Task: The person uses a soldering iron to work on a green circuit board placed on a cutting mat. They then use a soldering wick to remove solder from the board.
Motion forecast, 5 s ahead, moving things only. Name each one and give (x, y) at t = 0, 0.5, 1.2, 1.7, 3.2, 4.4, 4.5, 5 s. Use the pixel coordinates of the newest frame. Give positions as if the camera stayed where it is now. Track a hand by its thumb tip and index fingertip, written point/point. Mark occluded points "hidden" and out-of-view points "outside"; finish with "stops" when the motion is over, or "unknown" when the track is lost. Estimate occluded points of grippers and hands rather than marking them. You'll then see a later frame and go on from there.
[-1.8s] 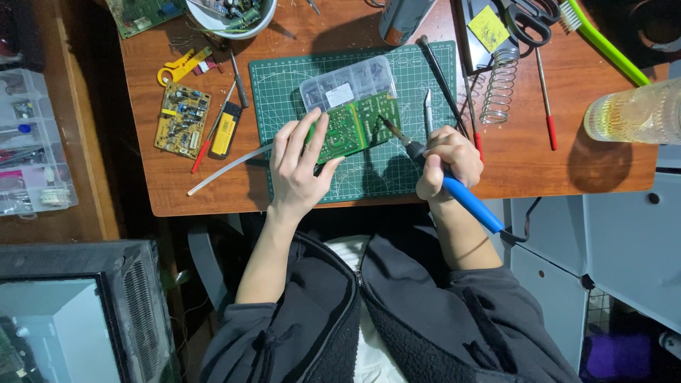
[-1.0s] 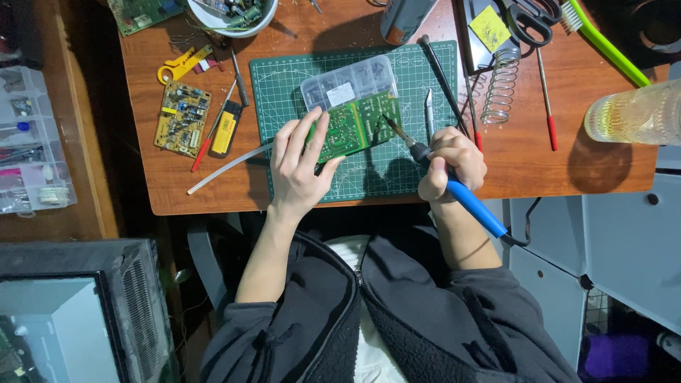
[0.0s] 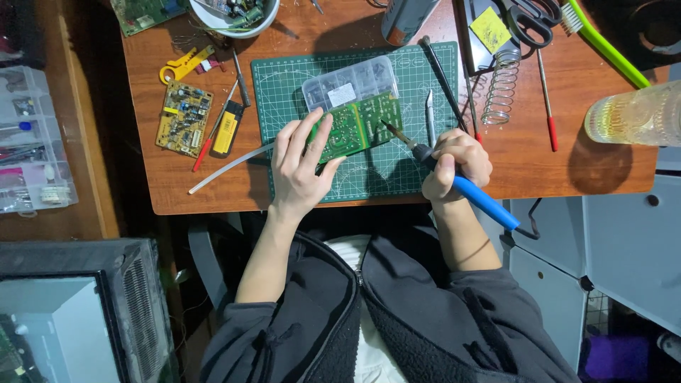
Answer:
right hand: (446, 157)/(438, 159) (442, 157)/(434, 160) (445, 162)/(437, 164) (450, 156)/(442, 159) (454, 147)/(442, 155) (430, 161)/(424, 164) stops

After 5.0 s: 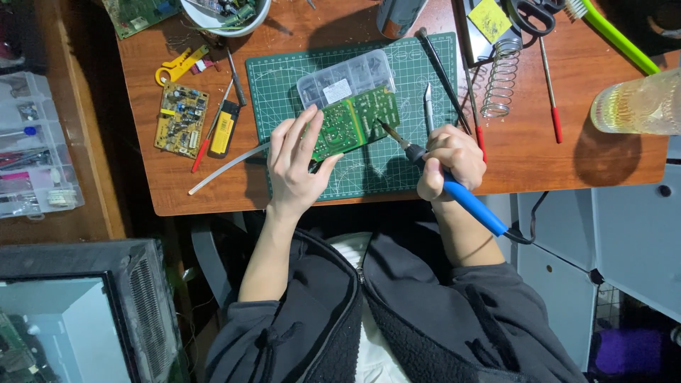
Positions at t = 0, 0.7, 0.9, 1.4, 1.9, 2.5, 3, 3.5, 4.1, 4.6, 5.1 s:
right hand: (430, 158)/(425, 161) (440, 152)/(431, 154) (441, 149)/(432, 152) (437, 148)/(428, 152) (437, 151)/(429, 154) (432, 155)/(426, 158) (440, 150)/(432, 154) stops

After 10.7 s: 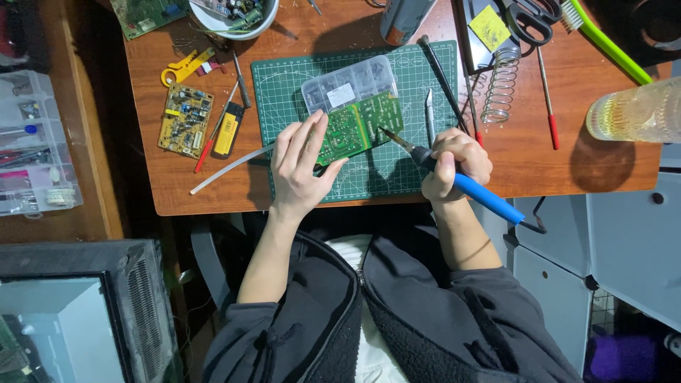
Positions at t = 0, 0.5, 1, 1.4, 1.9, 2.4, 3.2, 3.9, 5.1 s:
blue-handled soldering iron: (454, 178) (446, 175) (440, 176) (437, 178) (442, 177) (444, 174) (439, 181) (437, 178) (446, 171)
right hand: (445, 153)/(437, 159) (442, 148)/(434, 156) (432, 155)/(425, 158) (429, 156)/(422, 160) (436, 154)/(427, 157) (439, 150)/(430, 155) (429, 158)/(422, 160) (432, 155)/(422, 157) (439, 145)/(432, 153)

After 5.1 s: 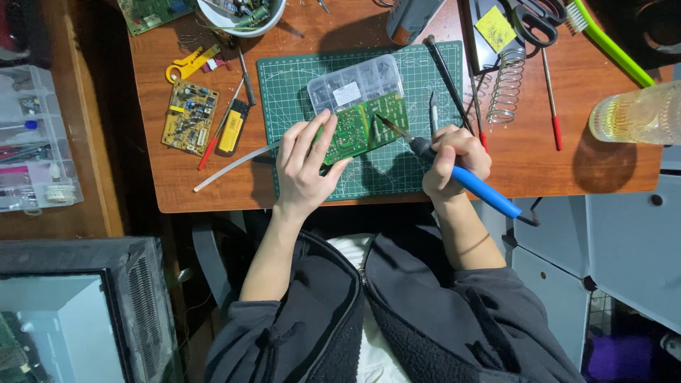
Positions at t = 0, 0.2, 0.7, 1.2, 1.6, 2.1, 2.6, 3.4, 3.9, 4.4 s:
right hand: (445, 145)/(437, 152) (442, 148)/(433, 155) (444, 152)/(435, 156) (440, 154)/(432, 158) (438, 155)/(429, 157) (441, 155)/(432, 157) (438, 154)/(429, 157) (435, 148)/(428, 153) stops

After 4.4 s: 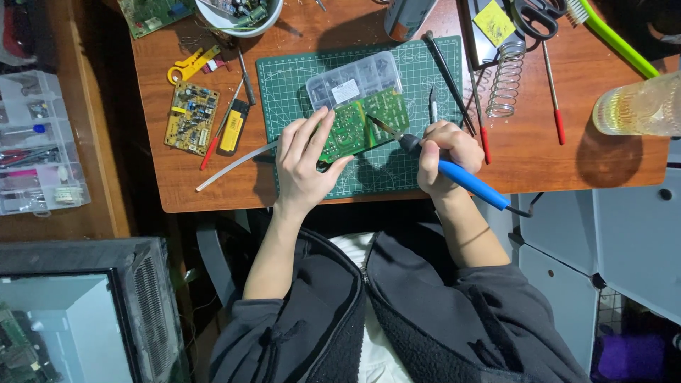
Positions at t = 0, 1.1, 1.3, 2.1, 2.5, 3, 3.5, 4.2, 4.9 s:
blue-handled soldering iron: (439, 165) (434, 171) (437, 171) (432, 174) (432, 173) (433, 170) (445, 166) (436, 179) (431, 184)
right hand: (429, 142)/(423, 148) (421, 149)/(419, 155) (424, 149)/(420, 153) (418, 154)/(415, 156) (416, 153)/(414, 156) (419, 147)/(416, 153) (434, 144)/(428, 150) (423, 157)/(418, 163) (419, 165)/(415, 168)

